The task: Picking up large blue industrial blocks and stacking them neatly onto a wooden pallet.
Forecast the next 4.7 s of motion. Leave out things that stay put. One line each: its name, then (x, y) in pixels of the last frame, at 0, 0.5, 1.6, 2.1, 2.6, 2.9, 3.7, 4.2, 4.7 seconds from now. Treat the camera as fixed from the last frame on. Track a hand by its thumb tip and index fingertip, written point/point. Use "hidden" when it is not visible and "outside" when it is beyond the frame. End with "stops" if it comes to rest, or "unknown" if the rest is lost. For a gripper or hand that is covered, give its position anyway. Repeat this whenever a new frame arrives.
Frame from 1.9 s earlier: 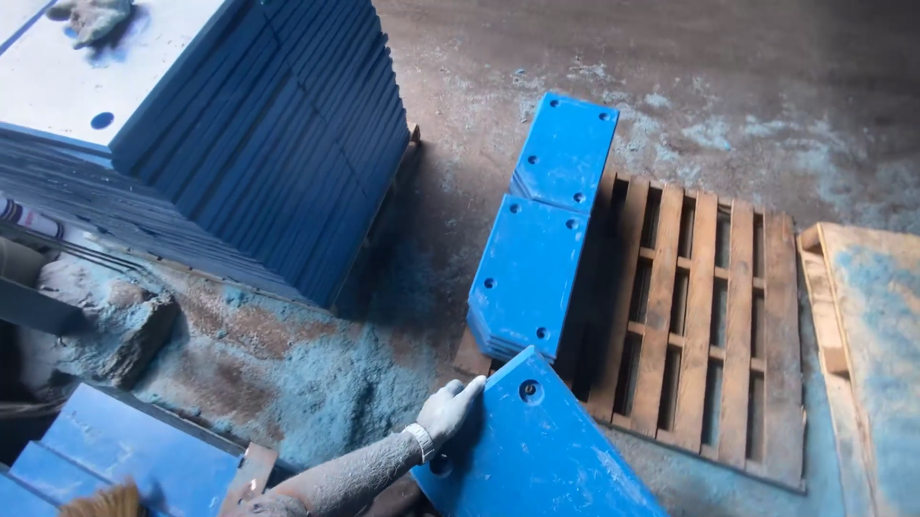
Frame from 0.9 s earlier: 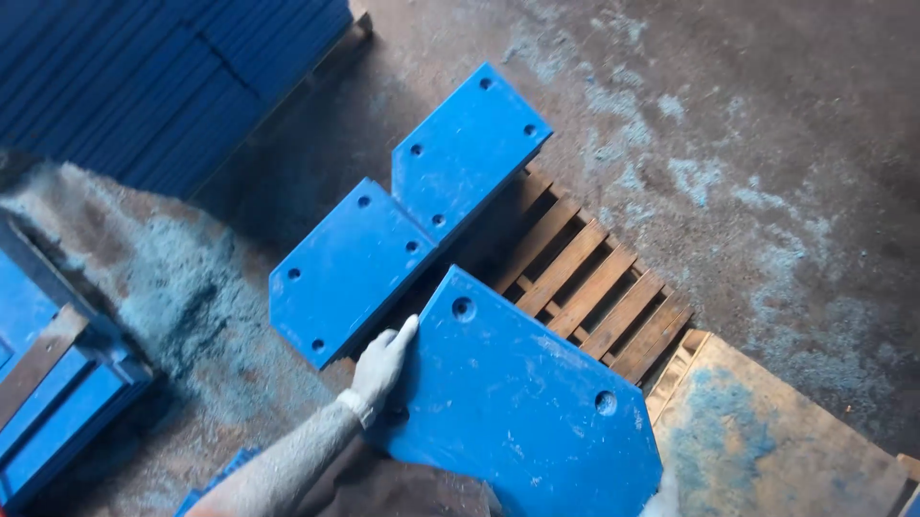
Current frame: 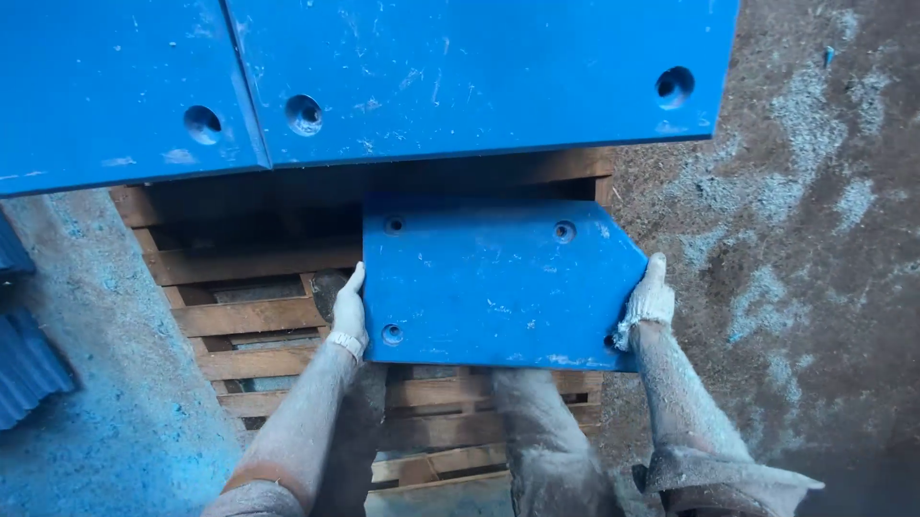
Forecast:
blue drilled plastic plates: (499, 284) (521, 216) (438, 196) (438, 196) (438, 196) (438, 196) (438, 196) (573, 141) (545, 160)
left hand: (369, 265)/(367, 268) (409, 262)/(414, 247) (425, 275)/(415, 273) (285, 377)/(292, 377) (221, 420)/(228, 420) (189, 349)/(196, 347) outside outside (547, 3)/outside
right hand: (656, 245)/(640, 282) (655, 238)/(671, 242) (591, 282)/(606, 282) (416, 345)/(436, 340) (392, 380)/(403, 378) (449, 378)/(450, 377) (556, 248)/(551, 251) (589, 170)/(604, 165) (583, 172)/(594, 168)

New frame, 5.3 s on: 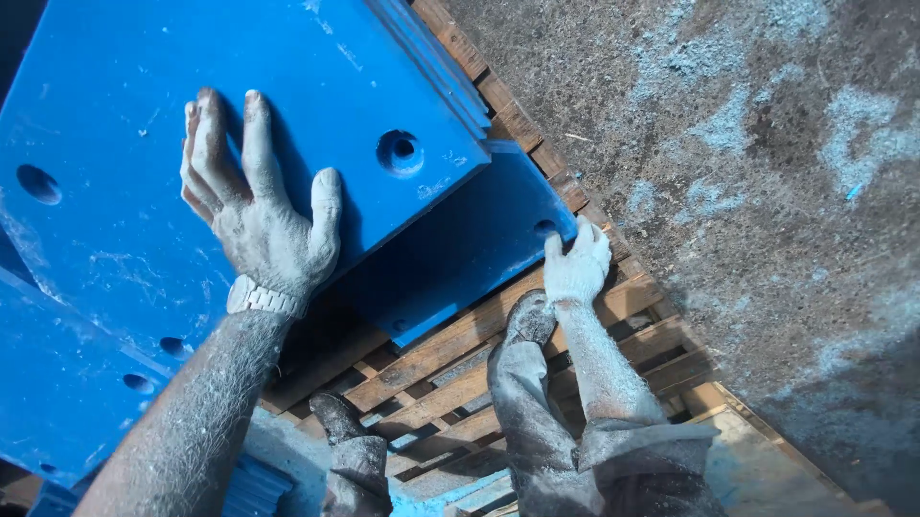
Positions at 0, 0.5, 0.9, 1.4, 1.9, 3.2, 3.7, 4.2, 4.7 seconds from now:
blue drilled plastic plates: (453, 244) (423, 199) stops
blue drilled plastic plates: (160, 419) (160, 419) (160, 419) (160, 419) (160, 419) (204, 455) outside (268, 465) (367, 393)
left hand: (334, 163)/(256, 99) (450, 364)/(439, 336) (254, 472)/(258, 467) outside outside outside outside outside/(171, 514) (235, 443)/(268, 431)
right hand: (553, 238)/(578, 219) (566, 343)/(582, 332) (488, 386)/(517, 367) (298, 463)/(323, 433) (197, 501)/(217, 474) (124, 495)/(171, 470) outside (339, 483)/(364, 463) (463, 411)/(493, 388)

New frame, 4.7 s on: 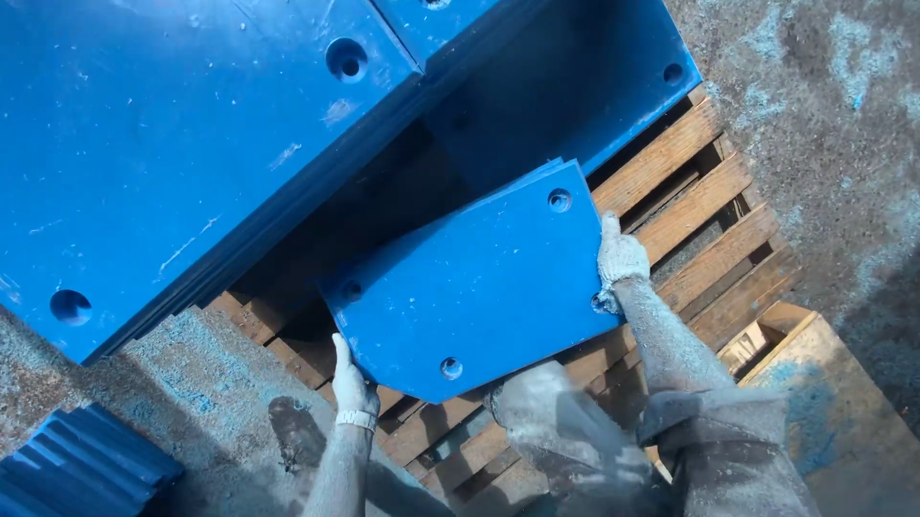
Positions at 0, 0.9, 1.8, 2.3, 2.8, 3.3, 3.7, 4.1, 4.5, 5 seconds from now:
blue drilled plastic plates: (467, 284) (548, 147) (671, 122) stops
blue drilled plastic plates: outside outside outside outside outside outside outside outside outside (391, 333)
left hand: (338, 322)/(356, 337) (453, 214)/(431, 235) (456, 298)/(452, 303) outside outside outside outside outside outside (250, 392)/(273, 385)
right hand: (599, 224)/(607, 226) (663, 112)/(650, 131) (526, 266)/(534, 267) (337, 451)/(356, 437) outside outside outside/(167, 507) outside/(238, 511) (356, 473)/(377, 469) (518, 242)/(523, 276)

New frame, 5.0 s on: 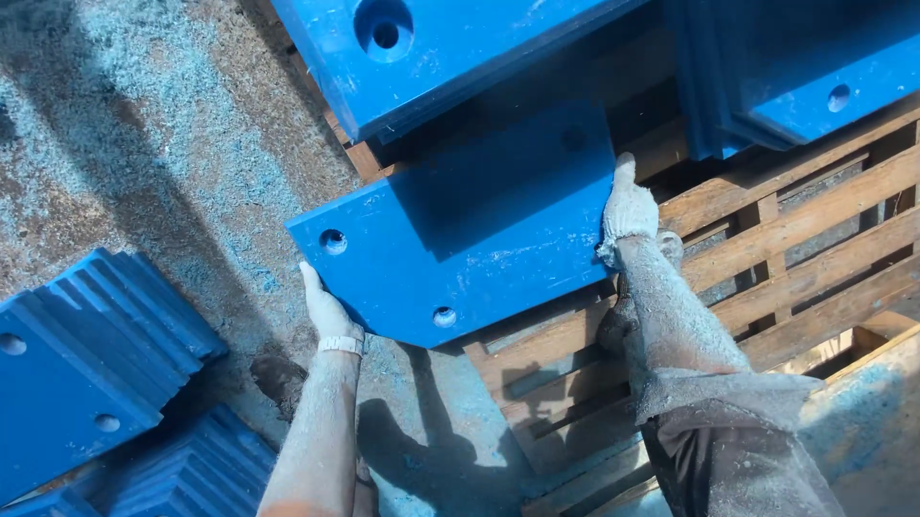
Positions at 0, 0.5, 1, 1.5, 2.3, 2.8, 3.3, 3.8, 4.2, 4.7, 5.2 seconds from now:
blue drilled plastic plates: (460, 230) (498, 148) (543, 135) (579, 166) (579, 166) (579, 166) (579, 166) (579, 166) (579, 166) (579, 166) hidden
blue drilled plastic plates: (43, 409) (43, 409) (43, 409) (43, 409) (135, 374) (115, 402) (117, 424) (179, 432) (323, 373) (495, 184) (555, 100)
left hand: (305, 256)/(323, 258) (380, 183)/(364, 196) (438, 189)/(416, 187) (458, 297)/(449, 297) (24, 484)/(2, 503) (7, 477)/(17, 484) (74, 471)/(92, 471) (12, 506)/(65, 497) (183, 409)/(214, 394) (365, 212)/(379, 228) (427, 168)/(427, 181)
right hand: (634, 155)/(612, 200) (634, 168)/(620, 201) (656, 170)/(649, 189) (532, 266)/(541, 270) (169, 376)/(208, 366) (118, 375)/(198, 356) (217, 330)/(286, 326) (346, 298)/(373, 313) (486, 327)/(484, 322) (643, 159)/(649, 161) (649, 120)/(651, 148)

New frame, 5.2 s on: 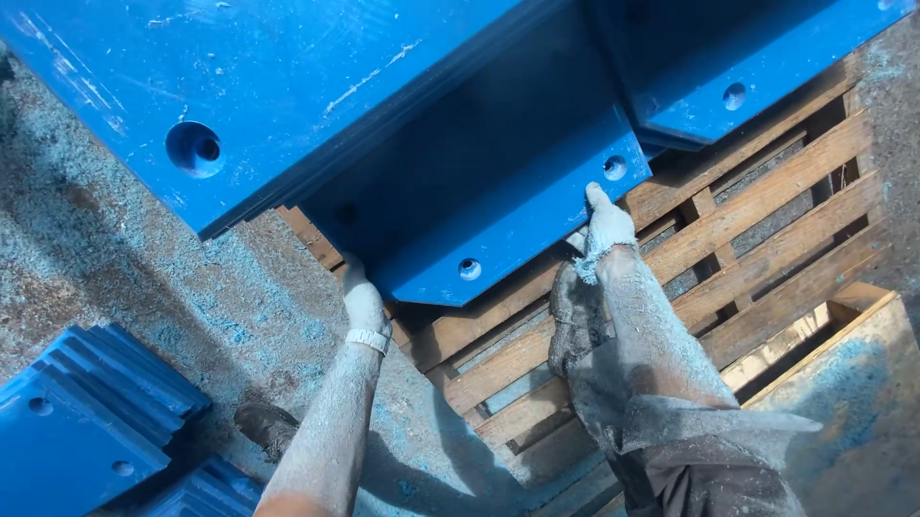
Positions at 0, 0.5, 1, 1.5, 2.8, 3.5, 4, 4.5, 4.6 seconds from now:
blue drilled plastic plates: (474, 180) (491, 201) (500, 117) stops
blue drilled plastic plates: (57, 452) (57, 452) (57, 452) (91, 454) (252, 464) (469, 343) (611, 131) (670, 33) (670, 33)
left hand: (361, 251)/(369, 256) (386, 282)/(388, 272) (277, 449)/(284, 446) outside (102, 516)/(139, 514) (333, 359)/(339, 356) (520, 179)/(504, 195) (585, 204)/(562, 216) (572, 207)/(550, 221)
right hand: (589, 173)/(601, 195) (586, 232)/(586, 245) (329, 400)/(345, 392) (131, 451)/(170, 426) (369, 418)/(382, 440) (653, 347)/(635, 361) (808, 25)/(782, 95) (787, 92)/(787, 108) (770, 112)/(774, 132)

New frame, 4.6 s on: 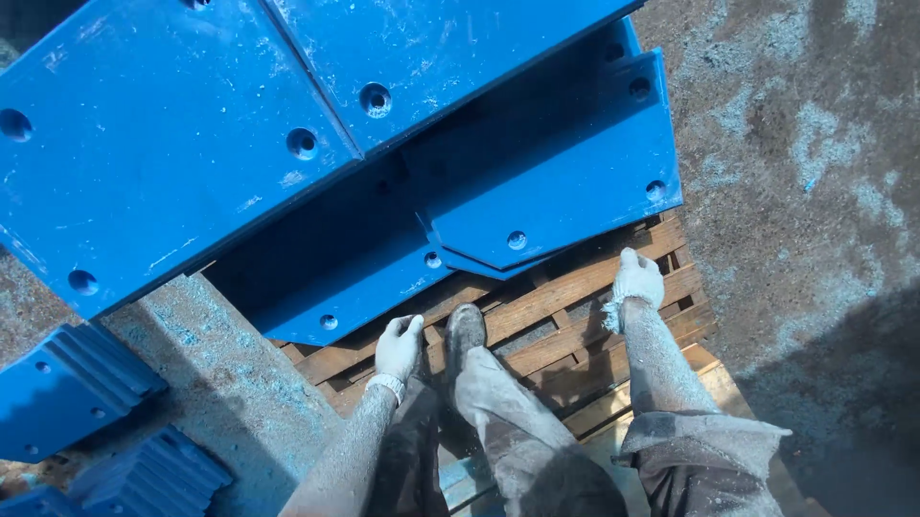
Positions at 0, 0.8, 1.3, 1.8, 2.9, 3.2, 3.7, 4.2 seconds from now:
blue drilled plastic plates: (546, 165) (538, 206) (543, 210) (528, 211) (548, 186) (542, 185) (523, 181) (519, 137)
left hand: (426, 319)/(417, 321) (444, 257)/(408, 253) (456, 278)/(425, 274) (442, 275)/(417, 278) (450, 242)/(424, 254) (452, 240)/(425, 252) (466, 264)/(446, 269) (317, 415)/(324, 408)
right hand: (625, 247)/(639, 258) (642, 221)/(664, 222) (646, 223)/(667, 222) (643, 221)/(660, 226) (656, 188)/(684, 153) (658, 184)/(656, 167) (647, 213)/(663, 182) (502, 323)/(504, 314)

